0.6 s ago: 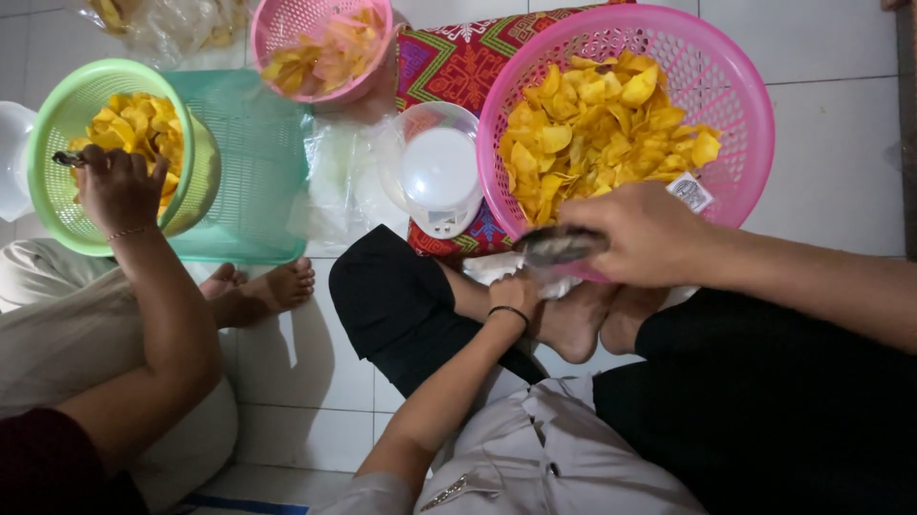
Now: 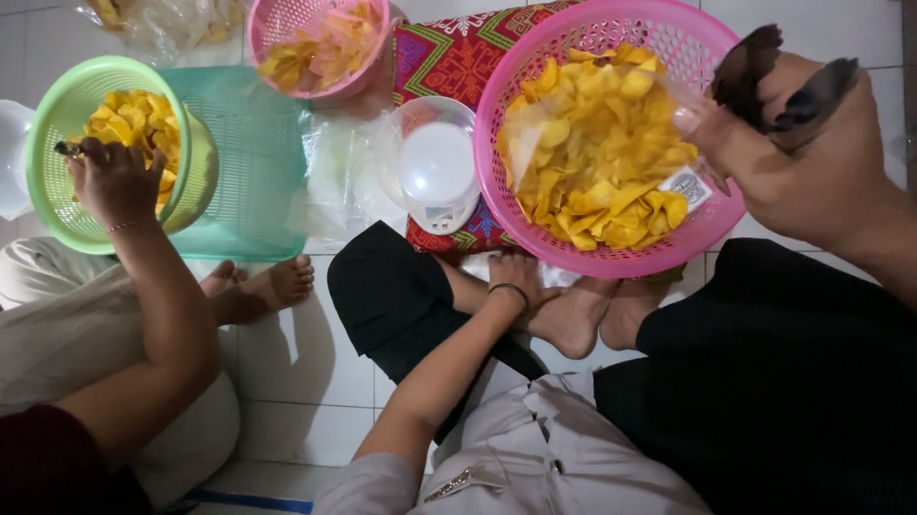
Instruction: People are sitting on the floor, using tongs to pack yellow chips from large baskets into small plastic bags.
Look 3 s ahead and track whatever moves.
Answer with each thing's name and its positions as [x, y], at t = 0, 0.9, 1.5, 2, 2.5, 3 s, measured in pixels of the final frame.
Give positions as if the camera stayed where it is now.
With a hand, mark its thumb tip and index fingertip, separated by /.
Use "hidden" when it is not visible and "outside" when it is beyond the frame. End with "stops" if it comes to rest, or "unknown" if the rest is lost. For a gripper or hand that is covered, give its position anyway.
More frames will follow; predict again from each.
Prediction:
metal tongs: [781, 93] [789, 91] [729, 91] [796, 97] [845, 156] [812, 91]
small clear plastic bag with label: [609, 143] [616, 143] [613, 158] [629, 153] [707, 176] [711, 199]
left hand: [565, 289]/[527, 255] [531, 268]/[527, 274] [653, 226]/[637, 147] [590, 147]/[603, 120] [734, 228]/[754, 210] [722, 241]/[733, 230]
right hand: [690, 112]/[723, 140] [699, 110]/[722, 121] [671, 128]/[657, 127] [764, 157]/[763, 155] [795, 211]/[819, 214] [773, 167]/[730, 128]

